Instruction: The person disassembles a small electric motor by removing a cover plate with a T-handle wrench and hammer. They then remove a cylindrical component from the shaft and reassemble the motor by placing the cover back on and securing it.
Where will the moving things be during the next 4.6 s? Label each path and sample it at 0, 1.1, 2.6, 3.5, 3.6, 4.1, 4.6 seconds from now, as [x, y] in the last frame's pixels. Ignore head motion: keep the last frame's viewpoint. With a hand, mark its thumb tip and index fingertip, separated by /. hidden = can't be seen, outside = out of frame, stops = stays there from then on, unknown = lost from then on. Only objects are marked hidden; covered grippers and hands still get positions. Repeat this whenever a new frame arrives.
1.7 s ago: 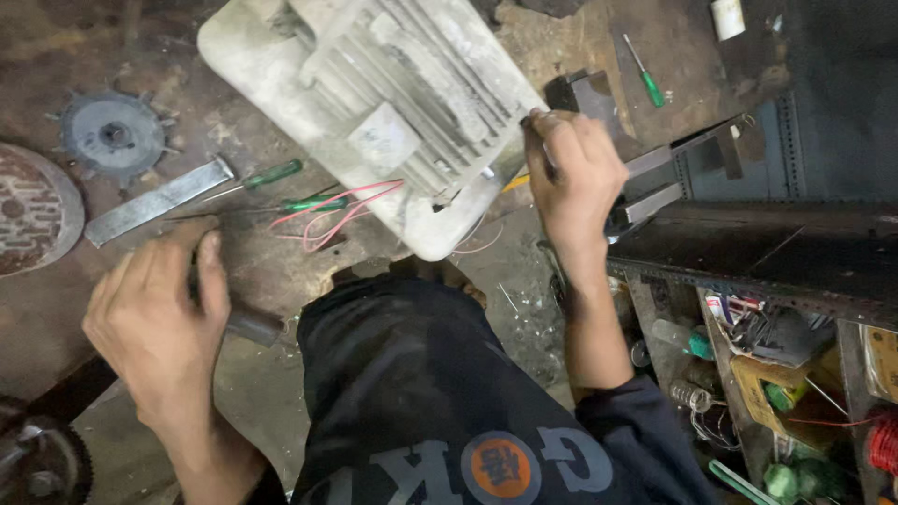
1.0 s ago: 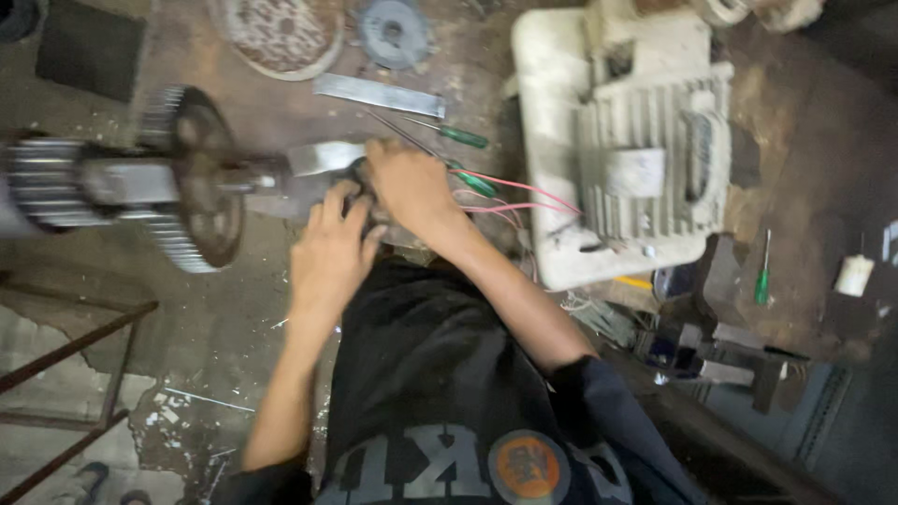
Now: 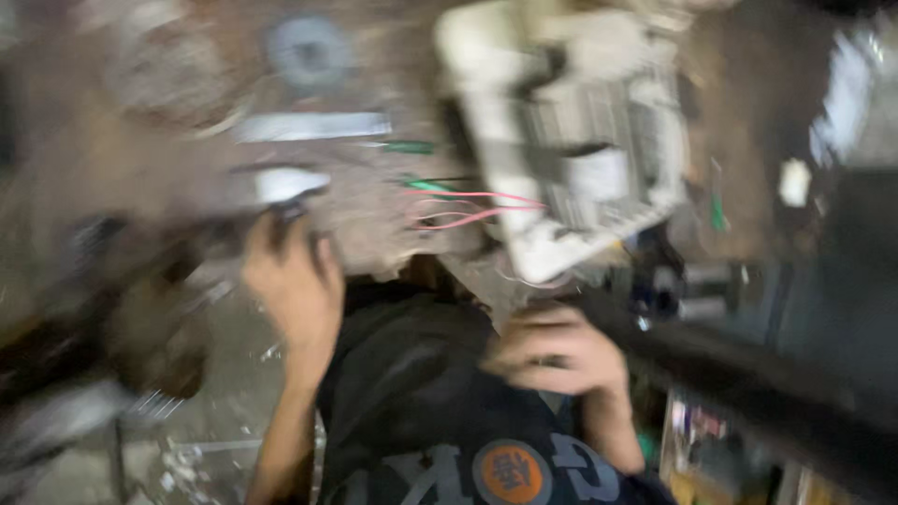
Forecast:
yellow T-handle socket wrench: hidden [586, 265] [566, 333] [543, 338] stops
left hand: [325, 247]/[305, 220] [499, 96]/[489, 63] [485, 87]/[470, 68] [574, 178]/[608, 142] [575, 179]/[602, 141] [583, 171]/[609, 139] [571, 162]/[599, 133]
right hand: [515, 381]/[509, 366] [557, 288]/[581, 254] [572, 343]/[543, 326] [542, 343]/[534, 331] [543, 342]/[537, 331] [552, 337]/[549, 353] [557, 337]/[554, 357]

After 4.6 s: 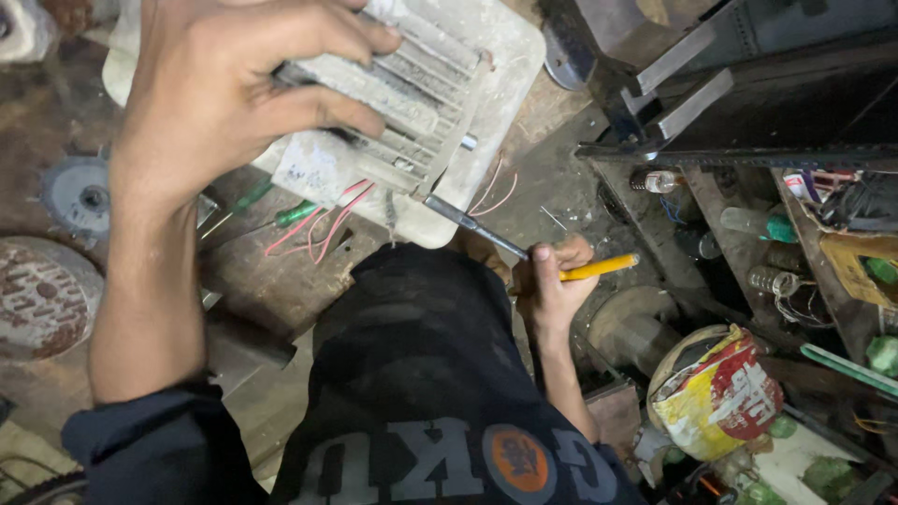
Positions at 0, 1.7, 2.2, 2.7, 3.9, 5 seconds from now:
yellow T-handle socket wrench: [528, 255] [552, 237] [561, 245] [548, 233] [532, 254] [561, 246]
left hand: [356, 118]/[348, 65] [369, 84]/[367, 40] [272, 130]/[234, 97] [272, 108]/[239, 72] [498, 251]/[500, 229] [508, 228]/[531, 221]
right hand: [543, 246]/[557, 262] [564, 249]/[559, 215] [590, 270]/[618, 193] [605, 211]/[598, 185] [574, 309]/[526, 231] [573, 272]/[560, 256]

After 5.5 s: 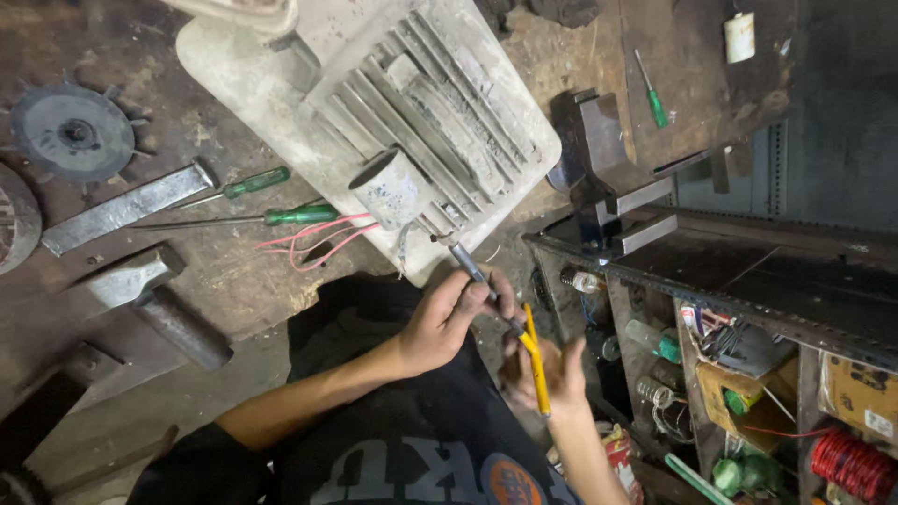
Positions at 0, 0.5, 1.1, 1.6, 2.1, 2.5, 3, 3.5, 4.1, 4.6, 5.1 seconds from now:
yellow T-handle socket wrench: [511, 321] [517, 322] [517, 324] [522, 325] [527, 314] [520, 317] [498, 327] [498, 329] [522, 318] [517, 313] [522, 322]
left hand: [483, 290]/[503, 290] [488, 288]/[506, 290] [492, 289]/[507, 293] [486, 280]/[503, 282] [487, 274]/[510, 275] [486, 275]/[509, 271] [472, 274]/[498, 273] [462, 262]/[485, 273] [473, 248]/[489, 250] [476, 245]/[489, 249] [505, 270]/[517, 277]
right hand: [523, 345]/[510, 335] [548, 331]/[563, 299] [542, 349]/[531, 335] [565, 337]/[557, 319] [569, 350]/[559, 326] [606, 363]/[587, 342] [558, 348]/[500, 401] [540, 360]/[516, 352] [555, 330]/[561, 302] [550, 347]/[546, 342] [529, 328]/[516, 321]

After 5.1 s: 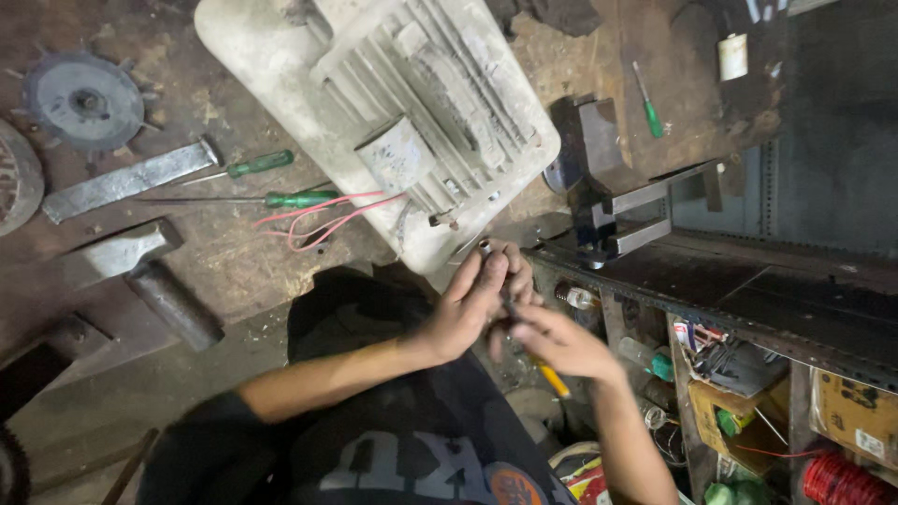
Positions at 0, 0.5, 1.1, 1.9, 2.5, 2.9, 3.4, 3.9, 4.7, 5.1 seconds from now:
yellow T-handle socket wrench: [516, 320] [548, 178] stops
long thin motor bolt: hidden hidden [444, 209] [449, 228] [461, 225] [491, 246] [483, 247] [570, 289] [150, 182] [77, 168]
left hand: [502, 262]/[513, 270] [450, 230]/[464, 229] [435, 267]/[441, 253] [326, 250]/[333, 231] [322, 244]/[322, 223] [333, 254]/[333, 229] [438, 307]/[476, 272] [435, 324]/[477, 292] [252, 297]/[219, 260] [166, 291]/[125, 260]
right hand: [523, 328]/[510, 321] [545, 170]/[555, 147] [514, 200]/[501, 195] [453, 236]/[452, 239] [463, 237]/[474, 229] [505, 272]/[509, 265] [508, 281]/[506, 269] [581, 322]/[574, 316] [186, 232]/[169, 213] [172, 259]/[149, 212]

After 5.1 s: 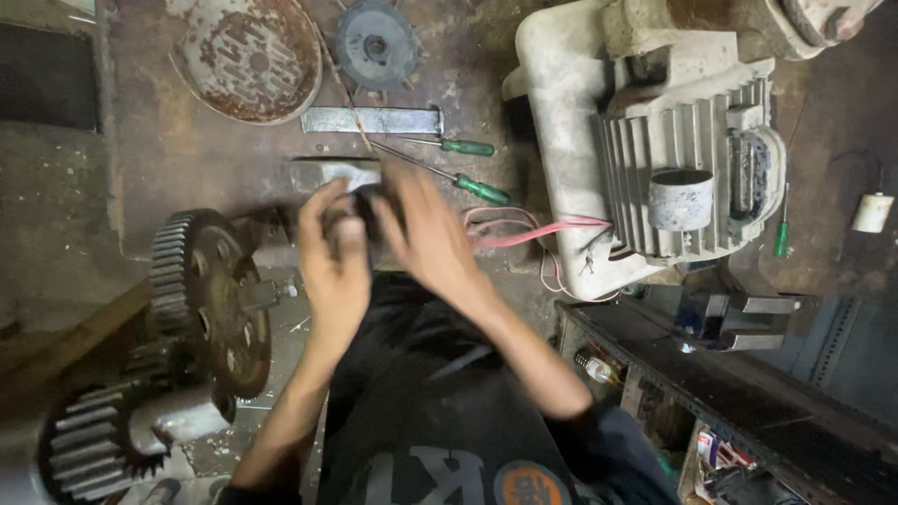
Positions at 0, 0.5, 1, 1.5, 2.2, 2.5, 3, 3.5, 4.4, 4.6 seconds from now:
yellow T-handle socket wrench: [696, 254] [696, 254] [696, 254] [696, 254] [659, 254] [664, 253] [794, 229] outside [866, 111] [743, 177]
long thin motor bolt: [345, 95] [358, 116] [371, 135] stops
left hand: [357, 222]/[336, 183] [421, 231]/[417, 199] [591, 270]/[612, 253] [608, 276]/[597, 247] [645, 232]/[594, 216] [647, 234]/[596, 205] [627, 251]/[577, 213] [614, 259]/[582, 253] [603, 260]/[580, 254] [600, 259]/[578, 252]
right hand: [376, 198]/[382, 153] [583, 367]/[583, 348] [758, 277]/[774, 261] [741, 191]/[739, 178] [684, 172]/[660, 167] [684, 188]/[674, 176] [800, 236]/[771, 238] [885, 154]/[837, 179] [815, 169]/[794, 203] [781, 202]/[769, 228]

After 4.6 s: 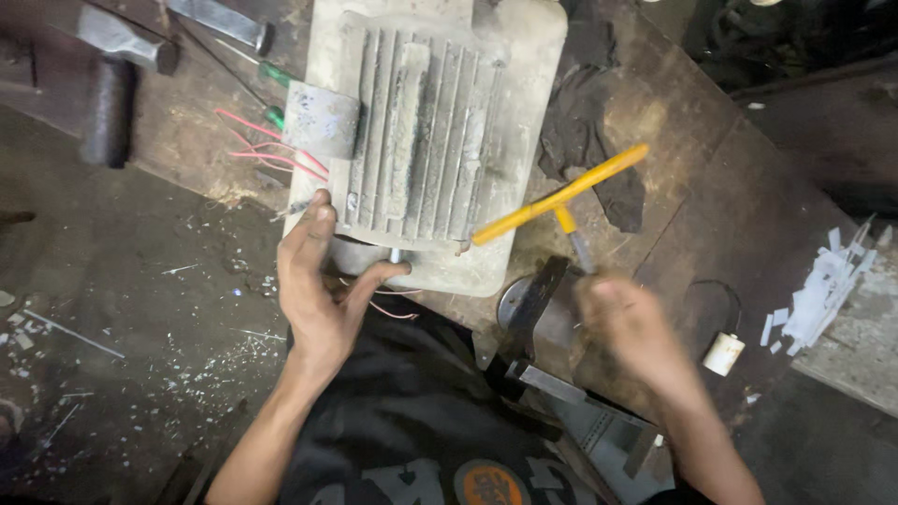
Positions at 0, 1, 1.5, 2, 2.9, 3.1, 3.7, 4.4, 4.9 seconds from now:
yellow T-handle socket wrench: [575, 241] [575, 237] [596, 217] [576, 216] stops
short steel hammer: [115, 76] [115, 76] [115, 76] [160, 149] [585, 284] [567, 276] [610, 282] [549, 294] [580, 293]
left hand: [394, 261]/[323, 214] [404, 262]/[329, 209] [221, 159]/[180, 152] [179, 171]/[149, 162] [408, 273]/[324, 209] [400, 272]/[319, 217] [394, 277]/[315, 224] [399, 280]/[321, 229] [407, 277]/[333, 229]
right hand: [609, 286]/[599, 314] [604, 282]/[592, 299] [613, 236]/[600, 258] [498, 336]/[488, 318] [566, 317]/[570, 308] [549, 314]/[541, 301] [590, 318]/[585, 336] [577, 291]/[581, 282] [562, 320]/[563, 315]

